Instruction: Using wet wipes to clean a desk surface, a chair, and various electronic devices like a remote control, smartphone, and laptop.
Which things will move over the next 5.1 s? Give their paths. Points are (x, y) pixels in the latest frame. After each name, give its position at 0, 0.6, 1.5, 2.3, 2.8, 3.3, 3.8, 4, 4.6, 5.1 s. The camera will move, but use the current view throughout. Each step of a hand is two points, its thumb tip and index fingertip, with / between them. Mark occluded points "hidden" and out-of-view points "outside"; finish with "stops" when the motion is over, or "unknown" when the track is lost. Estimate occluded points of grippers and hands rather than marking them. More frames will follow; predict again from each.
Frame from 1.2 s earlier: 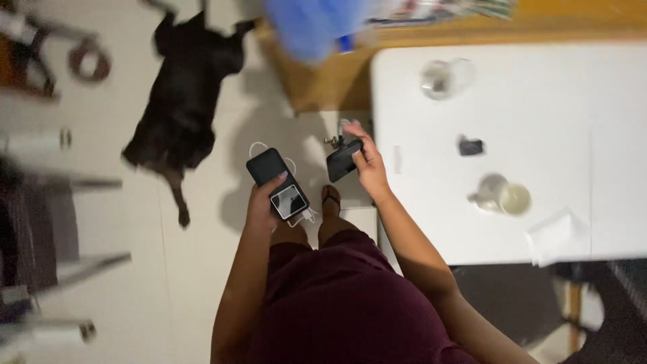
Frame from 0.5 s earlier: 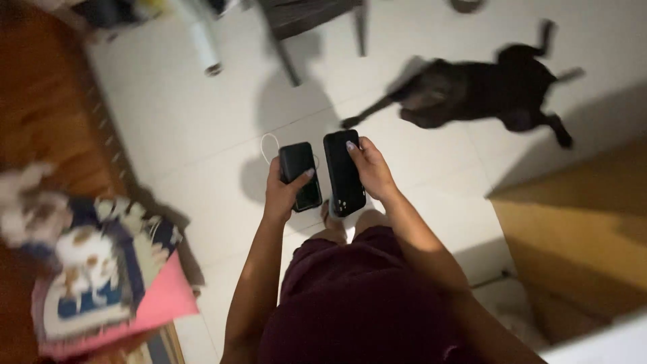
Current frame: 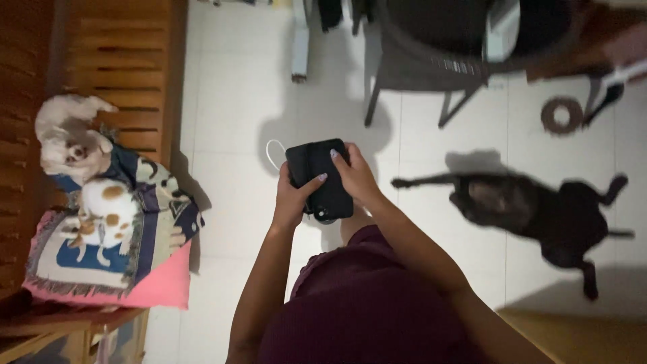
black power bank with white cable: (301, 178) (219, 2) outside outside outside outside hidden hidden hidden hidden
black smartphone: (328, 179) outside outside outside outside outside hidden hidden hidden hidden
left hand: (328, 173)/(304, 156) (248, 4)/(229, 13) outside outside outside outside (337, 91)/(358, 83) (348, 152)/(366, 154) (469, 303)/(474, 313) outside
right hand: (332, 150)/(335, 147) (259, 6)/(264, 2) outside outside outside outside (319, 137)/(333, 146) (324, 203)/(336, 215) (437, 350)/outside outside

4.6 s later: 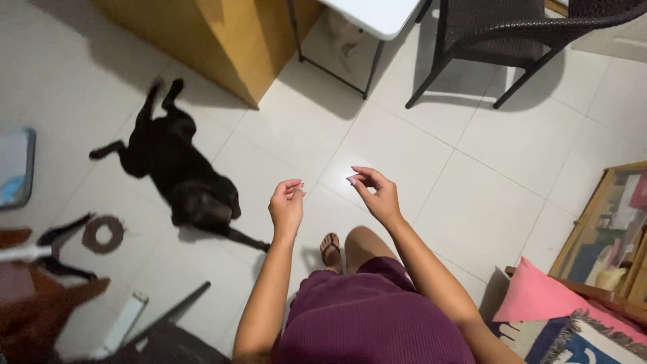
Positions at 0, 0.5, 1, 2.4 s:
left hand: (300, 194)/(300, 183) (303, 61)/(304, 54) outside outside
right hand: (351, 181)/(354, 167) (359, 40)/(359, 32) outside outside

